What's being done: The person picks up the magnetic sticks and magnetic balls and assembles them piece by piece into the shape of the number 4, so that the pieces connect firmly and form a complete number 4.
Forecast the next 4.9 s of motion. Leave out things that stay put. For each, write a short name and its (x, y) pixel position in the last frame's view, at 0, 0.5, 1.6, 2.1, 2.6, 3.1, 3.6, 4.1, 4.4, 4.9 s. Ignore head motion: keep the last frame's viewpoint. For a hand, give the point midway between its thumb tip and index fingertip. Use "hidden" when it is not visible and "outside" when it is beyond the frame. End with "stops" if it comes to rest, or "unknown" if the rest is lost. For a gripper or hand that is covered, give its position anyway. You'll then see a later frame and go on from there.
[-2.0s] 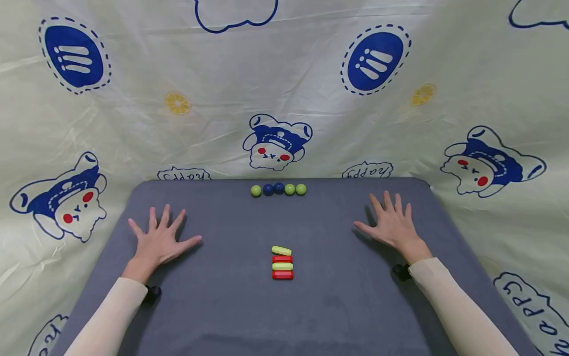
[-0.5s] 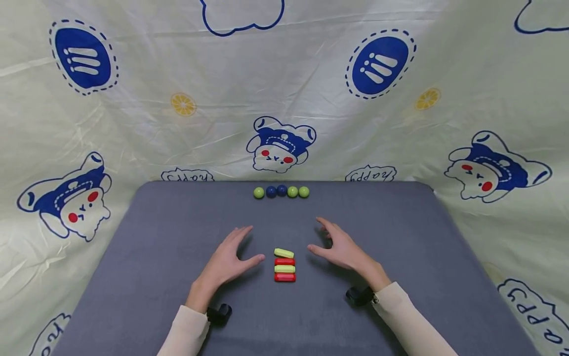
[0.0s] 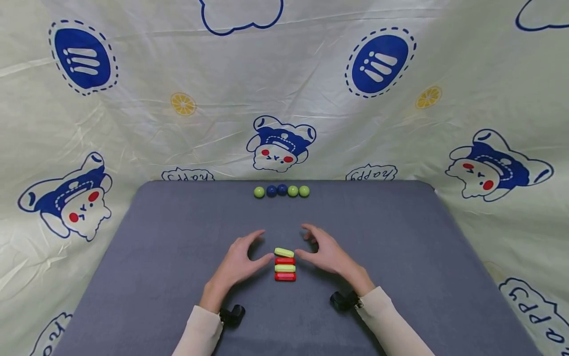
yellow-green magnetic stick: (284, 252) (284, 252) (284, 252) (285, 253) (283, 241) (282, 235) stops
left hand: (280, 242) (285, 242) (287, 250) (290, 249) (290, 240) (286, 234) (289, 232) (288, 232) (289, 231) (285, 223)
right hand: (308, 236) (302, 245) (300, 254) (300, 251) (299, 240) (295, 234) stops

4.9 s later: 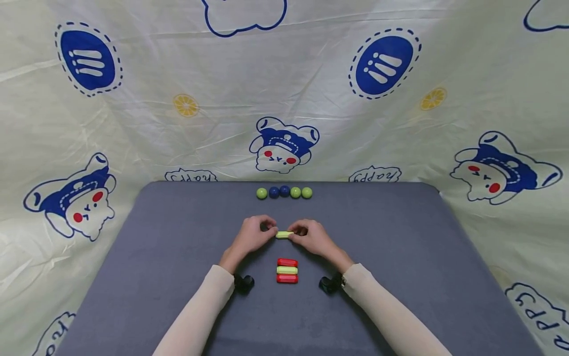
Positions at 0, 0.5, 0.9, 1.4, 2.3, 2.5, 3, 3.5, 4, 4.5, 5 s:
green magnetic ball: (261, 193) (261, 193) (261, 193) (261, 193) (261, 196) (260, 198) (261, 209) (262, 225) (266, 232) stops
left hand: (287, 225) (273, 204) (273, 195) (273, 190) (273, 196) (271, 197) (272, 207) (274, 223) (276, 231) (279, 233) (281, 233)

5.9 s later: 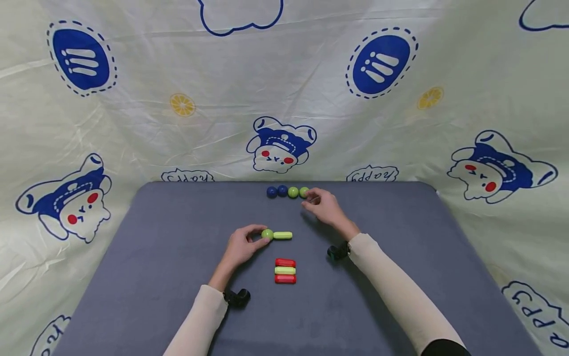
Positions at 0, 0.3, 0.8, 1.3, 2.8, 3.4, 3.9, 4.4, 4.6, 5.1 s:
green magnetic ball: (304, 192) (304, 192) (304, 193) (304, 193) (309, 213) (307, 226) (305, 229) stops
right hand: (313, 198) (318, 192) (315, 188) (314, 191) (319, 212) (317, 225) (316, 227) stops

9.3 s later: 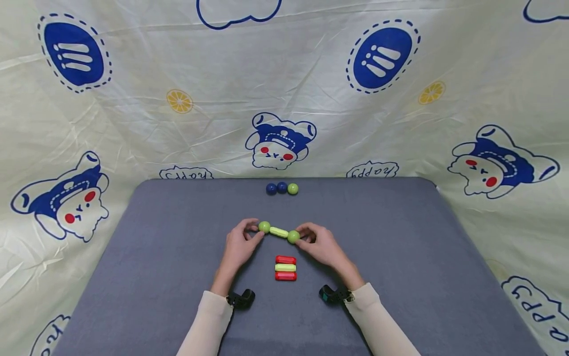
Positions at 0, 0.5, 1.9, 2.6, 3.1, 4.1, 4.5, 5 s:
yellow-green magnetic stick: (278, 232) (275, 231) (266, 233) stops
green magnetic ball: (293, 236) (284, 242) (267, 248) stops
red magnetic stick: (285, 259) (285, 259) (285, 259) (285, 259) (286, 259) (288, 246) stops
right hand: (306, 235) (299, 240) (297, 257) (298, 259) (300, 257) (302, 246) (300, 245) unknown

